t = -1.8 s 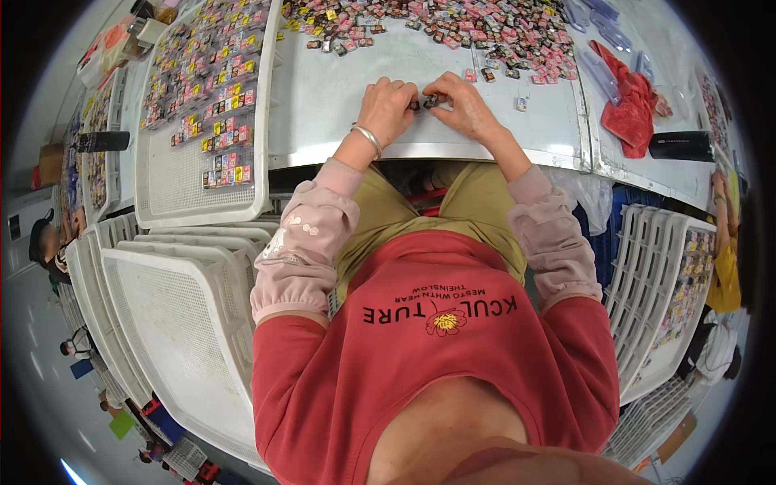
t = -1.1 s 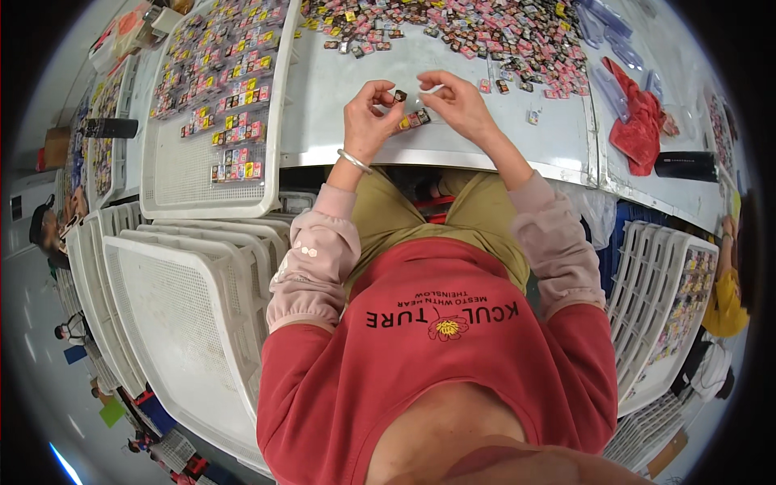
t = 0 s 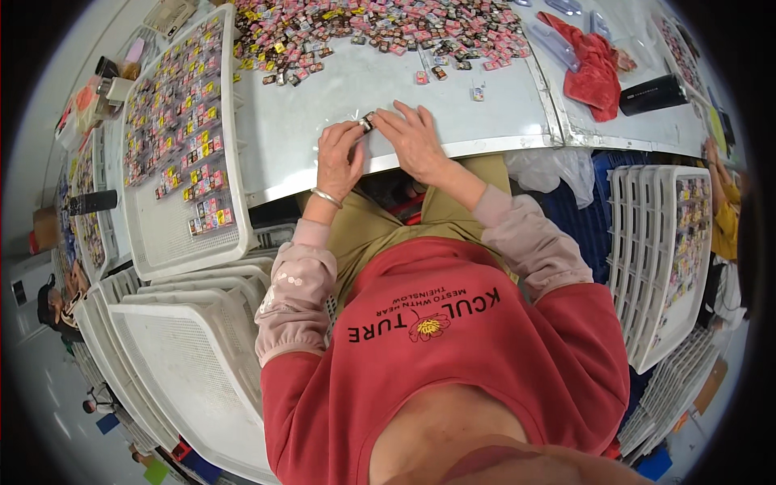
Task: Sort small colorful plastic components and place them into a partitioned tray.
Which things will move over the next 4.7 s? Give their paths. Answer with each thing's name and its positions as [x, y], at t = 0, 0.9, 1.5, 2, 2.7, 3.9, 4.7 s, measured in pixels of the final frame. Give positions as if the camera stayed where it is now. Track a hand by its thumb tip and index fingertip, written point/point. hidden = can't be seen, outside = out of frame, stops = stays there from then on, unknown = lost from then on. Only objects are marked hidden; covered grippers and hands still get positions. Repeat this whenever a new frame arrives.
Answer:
small dark plastic piece: [366, 124] [340, 134] [342, 134] [342, 135] [340, 137] hidden [345, 139]
small pale blue plastic piece: [478, 93] [480, 92] [395, 95] [354, 114] [351, 116] hidden [354, 116]
left hand: [362, 142]/[364, 127] [400, 138]/[400, 111] [345, 142]/[341, 123] [356, 147]/[355, 131] [361, 136]/[344, 108] [371, 144]/[365, 112] [321, 124]/[314, 104]
right hand: [396, 138]/[377, 122] [481, 91]/[490, 89] [397, 96]/[396, 91] [355, 110]/[356, 105] [428, 79]/[418, 68] [413, 27]/[407, 17] [413, 33]/[409, 23]

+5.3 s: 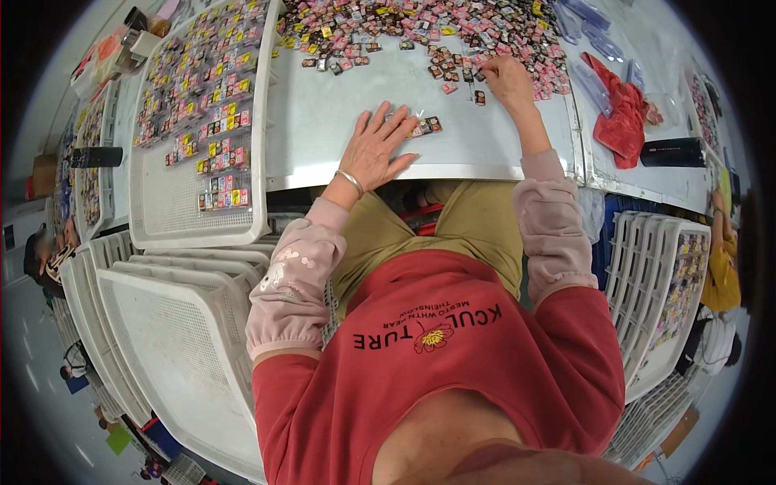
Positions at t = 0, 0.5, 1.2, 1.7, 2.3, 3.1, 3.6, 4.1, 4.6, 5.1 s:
clear partitioned plastic tray: [406, 126] [406, 127] [407, 127] [406, 127] [403, 128] [400, 125] [403, 99] [177, 139] [181, 150] [181, 155]
small dark plastic piece: hidden hidden hidden hidden [374, 140] [372, 136] [371, 103] hidden hidden hidden
small yellow plastic piece: [447, 30] [446, 32] [419, 95] [413, 113] [412, 115] [410, 114] [411, 92] hidden hidden hidden
left hand: [412, 154]/[415, 118] [379, 126]/[372, 100] [408, 146]/[396, 111] [408, 149]/[395, 110] [394, 142]/[378, 113] [360, 128]/[355, 131] [368, 95]/[359, 83] [165, 137]/[166, 135] [172, 152]/[170, 151] [179, 163]/[181, 156]
right hand: [489, 71]/[486, 67] [439, 37]/[443, 31] [421, 99]/[411, 90] [412, 106]/[410, 103] [439, 129]/[432, 95] [432, 130]/[430, 106] [434, 109]/[434, 85] [198, 127]/[193, 114] [186, 150]/[181, 133] [518, 104]/[518, 99]

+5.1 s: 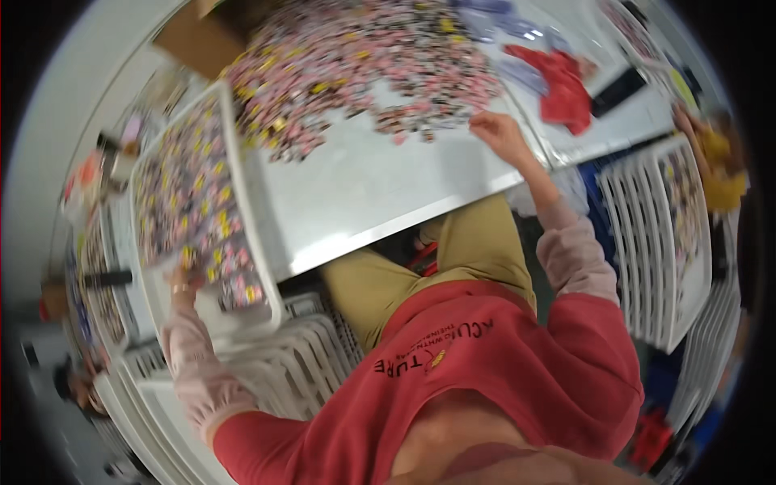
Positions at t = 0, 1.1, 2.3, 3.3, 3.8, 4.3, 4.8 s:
clear partitioned plastic tray: hidden [410, 169] [390, 190] [387, 191] [390, 176] [381, 189] [389, 187]
small dark plastic piece: hidden hidden [380, 190] [377, 192] [377, 189] [363, 192] [370, 184]
left hand: [191, 266]/[191, 259] [369, 167]/[360, 152] [381, 206]/[377, 200] [380, 205]/[377, 198] [371, 207]/[364, 200] [374, 201]/[363, 192] [366, 187]/[362, 182]
right hand: [474, 129]/[472, 125] [430, 172]/[422, 167] [386, 191]/[371, 184] [380, 188]/[376, 186] [399, 166]/[392, 160] [368, 195]/[370, 182] [376, 187]/[373, 178]

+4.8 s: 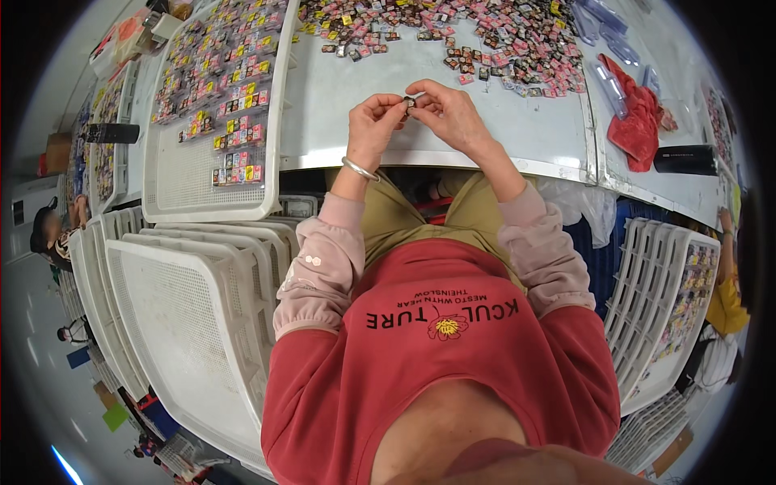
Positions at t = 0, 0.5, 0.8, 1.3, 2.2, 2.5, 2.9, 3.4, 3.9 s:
clear partitioned plastic tray: [427, 114] [427, 114] [426, 119] [424, 120] [436, 109] [435, 107] [429, 107] [432, 108] [386, 103]
small dark plastic piece: [409, 103] [424, 90] [410, 110] [405, 118] [401, 112] [399, 111] [401, 109] [400, 113] hidden
small pink plastic piece: [466, 79] [466, 79] [466, 79] [466, 79] [464, 78] [454, 83] [411, 109] [412, 113] hidden
left hand: [403, 105]/[401, 99] [383, 101]/[380, 100] [406, 128]/[403, 121] [406, 128]/[406, 120] [403, 130]/[404, 115] [400, 130]/[400, 114] [403, 129]/[408, 115] [391, 126]/[396, 112] [412, 116]/[417, 100]
right hand: [415, 109]/[414, 99] [426, 102]/[424, 88] [412, 114]/[414, 106] [417, 118]/[410, 117] [462, 81]/[461, 73] [450, 90]/[450, 80] [419, 122]/[411, 115] [498, 58]/[493, 44] [511, 59]/[517, 48]

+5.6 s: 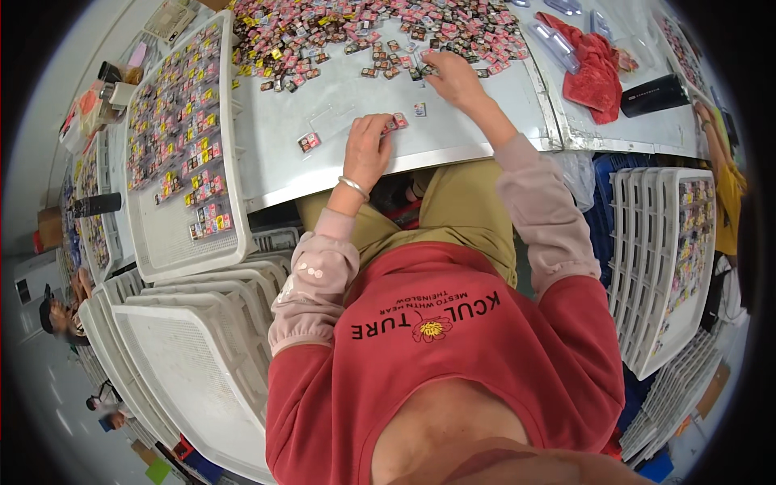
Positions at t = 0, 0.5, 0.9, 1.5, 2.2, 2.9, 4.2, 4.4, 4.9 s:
small dark plastic piece: hidden hidden [438, 94] [427, 120] [433, 113] [422, 112] [369, 135] [337, 125] [324, 134]
left hand: [384, 134]/[386, 115] [382, 131]/[381, 114] [385, 135]/[389, 117] [402, 133]/[403, 114] [409, 120]/[403, 108] [411, 107]/[414, 108] [355, 146]/[347, 136] [310, 156]/[297, 142] [325, 159]/[319, 140]
right hand: [429, 75]/[425, 60] [438, 109]/[426, 95] [434, 105]/[421, 88] [439, 122]/[420, 106] [433, 125]/[431, 112] [424, 116]/[418, 98] [381, 140]/[370, 124] [345, 128]/[337, 117] [335, 140]/[332, 133]

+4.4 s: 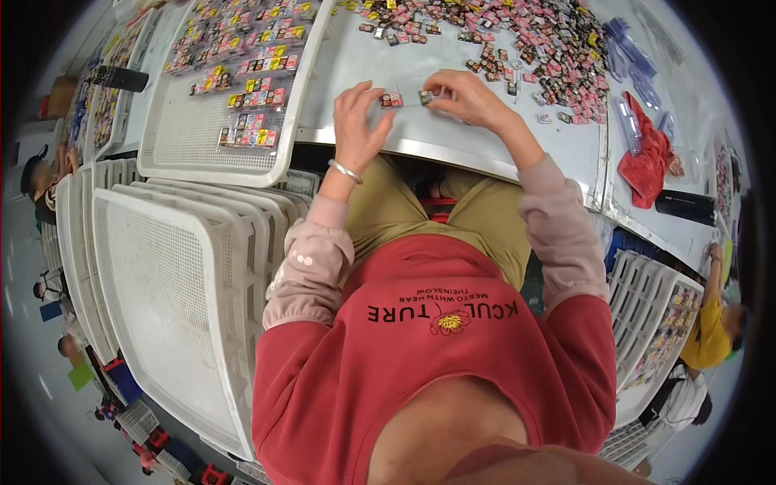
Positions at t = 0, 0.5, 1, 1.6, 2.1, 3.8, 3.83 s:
small dark plastic piece: [426, 97] [402, 99] [404, 98] [406, 101] hidden hidden hidden
left hand: [387, 112]/[382, 93] [395, 122]/[400, 101] [396, 120]/[402, 103] [412, 115]/[400, 95] [402, 121]/[398, 100] [446, 105]/[446, 98] [444, 104]/[444, 96]
right hand: [432, 104]/[429, 89] [410, 110]/[410, 102] [410, 100]/[405, 92] [495, 113]/[493, 102] [412, 101]/[411, 93] [476, 124]/[473, 109] [478, 124]/[474, 109]

